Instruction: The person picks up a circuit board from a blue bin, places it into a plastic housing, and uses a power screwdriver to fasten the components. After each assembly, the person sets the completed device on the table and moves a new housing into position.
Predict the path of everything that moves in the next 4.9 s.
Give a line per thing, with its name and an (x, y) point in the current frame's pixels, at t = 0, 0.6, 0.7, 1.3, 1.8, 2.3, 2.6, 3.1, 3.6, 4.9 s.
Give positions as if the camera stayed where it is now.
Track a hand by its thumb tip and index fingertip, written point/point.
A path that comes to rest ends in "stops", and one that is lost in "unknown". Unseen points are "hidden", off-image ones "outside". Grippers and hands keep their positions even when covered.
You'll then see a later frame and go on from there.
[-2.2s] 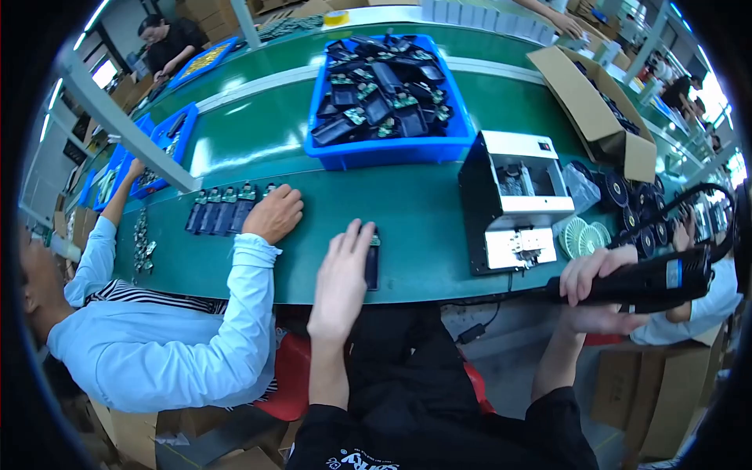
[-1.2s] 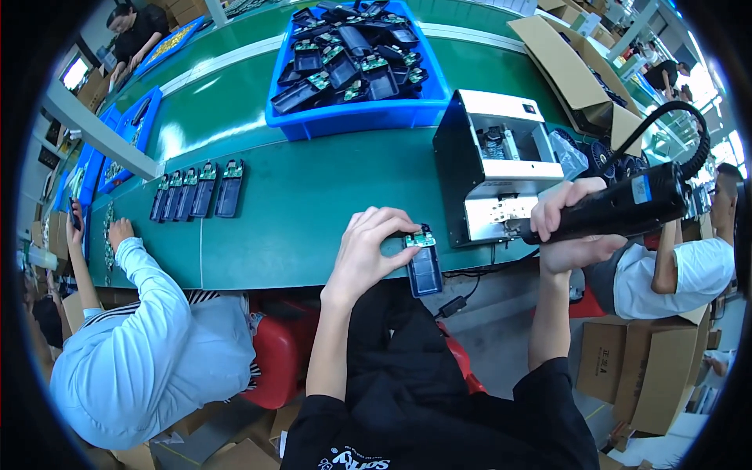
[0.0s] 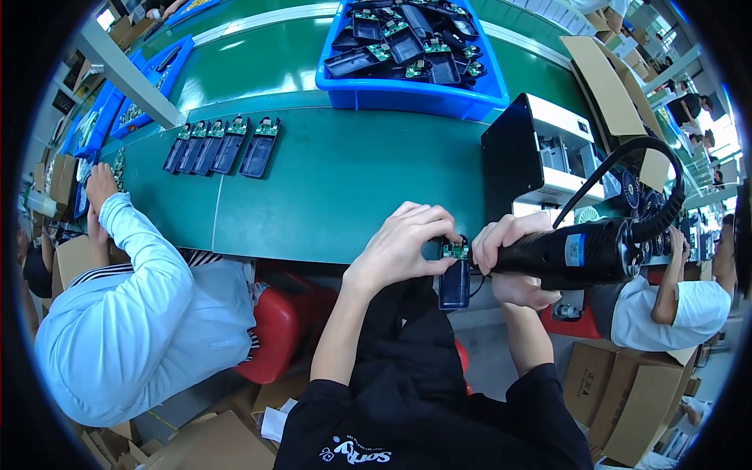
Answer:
black power screwdriver: (562, 253) (554, 249) (557, 246) (544, 248) (579, 293) (584, 321) (584, 307) (601, 299) (657, 255) (568, 245)
dark plastic housing with circuit board: (454, 275) (455, 277) (456, 275) (453, 277) (446, 242) (470, 69) (486, 77) stops
dark plastic housing with circuit board: (260, 148) (260, 148) (260, 148) (260, 148) (260, 148) (260, 148) (260, 148) (292, 167) (440, 248) (460, 269)
left hand: (446, 260)/(449, 242) (448, 261)/(448, 244) (448, 261)/(448, 242) (445, 261)/(447, 242) (444, 224)/(447, 205) (481, 61)/(484, 48) (398, 83)/(402, 72) (290, 152)/(301, 128) (438, 231)/(445, 207) (456, 254)/(460, 236)
right hand: (558, 322)/(510, 236) (554, 311)/(501, 235) (556, 306)/(502, 234) (542, 299)/(492, 235) (574, 335)/(538, 266) (577, 366)/(553, 297) (579, 350)/(552, 287) (611, 336)/(575, 283) (663, 297)/(627, 226) (563, 290)/(517, 228)

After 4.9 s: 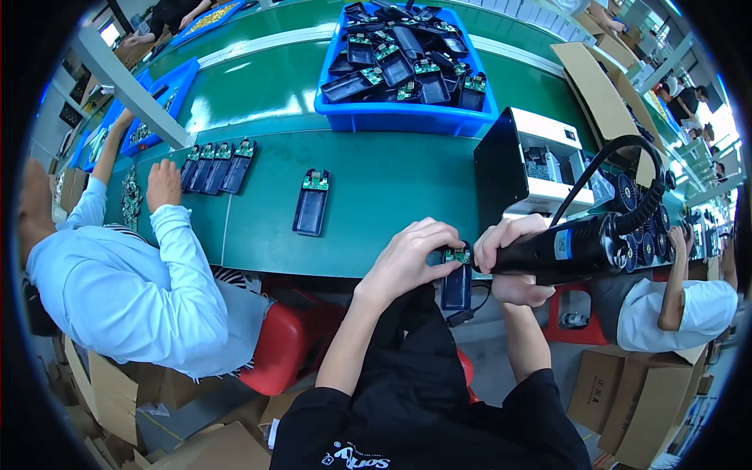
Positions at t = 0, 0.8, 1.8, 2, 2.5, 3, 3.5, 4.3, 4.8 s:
black power screwdriver: (552, 250) (538, 252) (564, 293) (524, 289) (515, 287) (516, 281) (644, 280) (631, 245) (557, 262)
dark plastic housing with circuit board: (456, 280) (457, 280) (420, 246) (370, 99) (377, 86) (368, 90) stops
dark plastic housing with circuit board: (311, 203) (311, 203) (311, 203) (311, 203) (312, 204) (312, 204) (393, 250) (455, 284) (457, 284)
left hand: (453, 265)/(455, 248) (454, 265)/(455, 249) (411, 226)/(411, 206) (356, 94)/(342, 82) (361, 87)/(341, 79) (317, 191)/(318, 169) (395, 237)/(397, 215) (454, 269)/(455, 254) (455, 269)/(455, 252)
right hand: (548, 293)/(504, 237) (530, 296)/(491, 236) (538, 322)/(521, 262) (509, 325)/(495, 264) (484, 313)/(481, 260) (489, 318)/(479, 255) (654, 319)/(616, 251) (644, 280)/(599, 228) (561, 319)/(509, 242)

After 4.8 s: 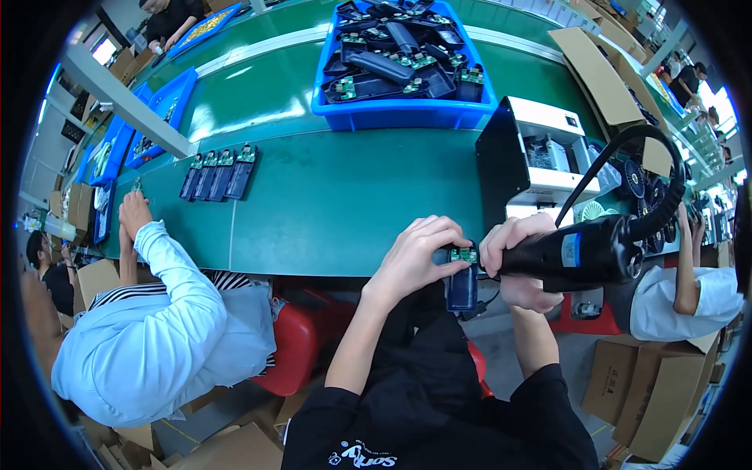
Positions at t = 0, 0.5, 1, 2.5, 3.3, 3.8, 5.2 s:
black power screwdriver: (562, 255) (539, 251) (523, 255) (501, 215) (480, 220) (487, 228) (531, 244)
dark plastic housing with circuit board: (462, 280) (461, 283) (458, 285) (449, 284) (448, 287) (449, 295) (458, 281)
left hand: (461, 264)/(460, 247) (460, 265)/(461, 246) (457, 266)/(454, 248) (449, 268)/(450, 247) (448, 265)/(448, 247) (445, 269)/(446, 249) (460, 267)/(461, 250)
right hand: (566, 315)/(512, 235) (537, 307)/(495, 235) (510, 279)/(482, 243) (454, 256)/(494, 173) (432, 270)/(486, 180) (446, 285)/(493, 184) (486, 281)/(522, 189)

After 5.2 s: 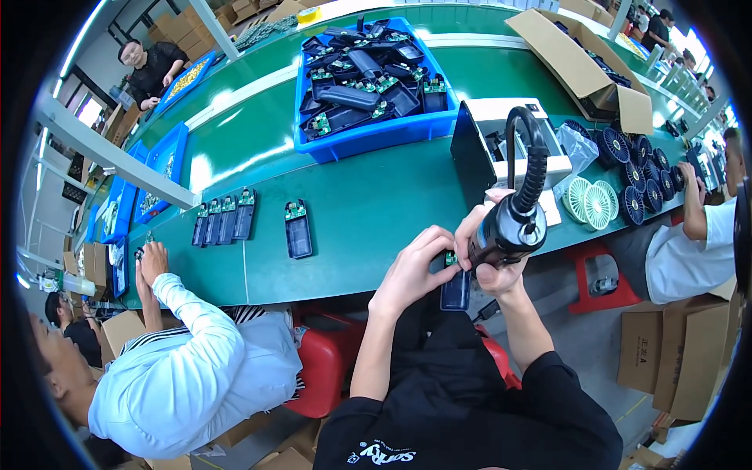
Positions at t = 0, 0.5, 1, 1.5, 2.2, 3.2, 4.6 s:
black power screwdriver: (505, 235) (529, 257) (524, 229) (541, 238) (617, 199) (509, 223) (501, 213)
dark plastic housing with circuit board: (455, 282) (395, 129) hidden hidden hidden hidden hidden
dark plastic housing with circuit board: (298, 229) (298, 229) (297, 234) (295, 237) (417, 261) (441, 272) (439, 272)
left hand: (456, 268)/(453, 253) (385, 115)/(373, 97) (348, 74)/(343, 60) (294, 223)/(300, 202) (422, 248)/(422, 227) (445, 259)/(441, 243) (446, 258)/(443, 236)
right hand: (467, 276)/(491, 186) (508, 300)/(535, 212) (508, 269)/(501, 209) (559, 272)/(537, 209) (648, 226)/(608, 163) (517, 286)/(485, 202) (504, 264)/(476, 198)

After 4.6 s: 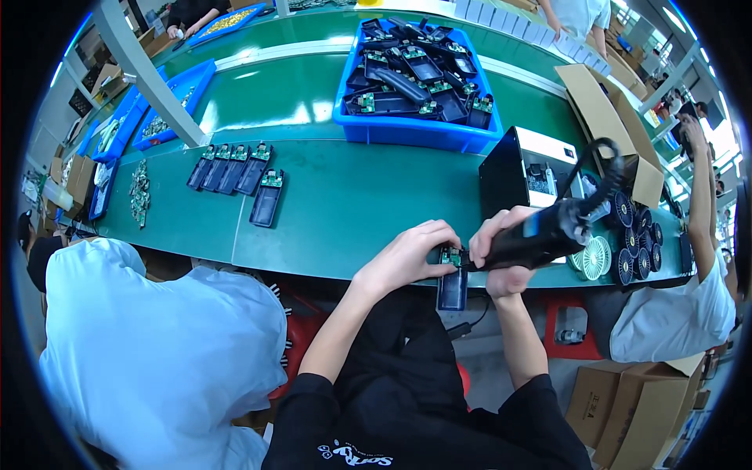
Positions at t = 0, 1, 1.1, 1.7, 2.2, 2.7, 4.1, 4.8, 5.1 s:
black power screwdriver: (535, 239) (520, 285) (525, 282) (533, 279) (607, 304) (629, 245) (548, 251) (548, 250) (540, 253)
dark plastic housing with circuit board: (452, 280) (441, 38) hidden hidden hidden hidden hidden hidden hidden
dark plastic housing with circuit board: (267, 199) (267, 199) (267, 199) (266, 202) (309, 223) (462, 275) (463, 287) stops
left hand: (451, 268)/(455, 247) (444, 49)/(440, 39) (424, 55)/(423, 46) (270, 193)/(277, 170) (302, 212)/(301, 192) (457, 263)/(457, 245) (463, 275)/(464, 256) stops
right hand: (533, 284)/(510, 219) (509, 314)/(503, 265) (512, 312)/(504, 264) (524, 307)/(516, 262) (613, 334)/(593, 278) (640, 270)/(617, 223) (534, 298)/(521, 228) (547, 284)/(525, 230) (543, 301)/(524, 238)

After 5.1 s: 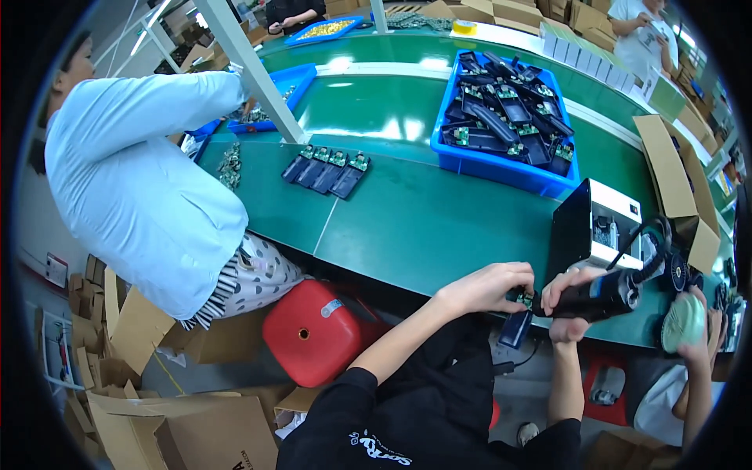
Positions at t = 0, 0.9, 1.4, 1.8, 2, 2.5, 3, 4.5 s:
black power screwdriver: (590, 298) (592, 348) (588, 348) (651, 361) (675, 330) (663, 310) (611, 314) (588, 300)
dark plastic housing with circuit board: (517, 320) (540, 160) stops
dark plastic housing with circuit board: (350, 176) (350, 176) (354, 187) (445, 232) (476, 257) (505, 299) (511, 312) (517, 314)
left hand: (518, 310)/(524, 295) (507, 123)/(503, 112) (357, 178)/(367, 165) (433, 220)/(439, 203) (470, 245)/(475, 228) (504, 288)/(510, 273) (510, 300)/(518, 286) (513, 301)/(520, 287)
right hand: (583, 341)/(579, 283) (567, 380)/(582, 320) (561, 381)/(580, 324) (649, 403)/(655, 336) (680, 370)/(679, 305) (671, 340)/(661, 288) (605, 364)/(603, 287) (570, 331)/(558, 281)

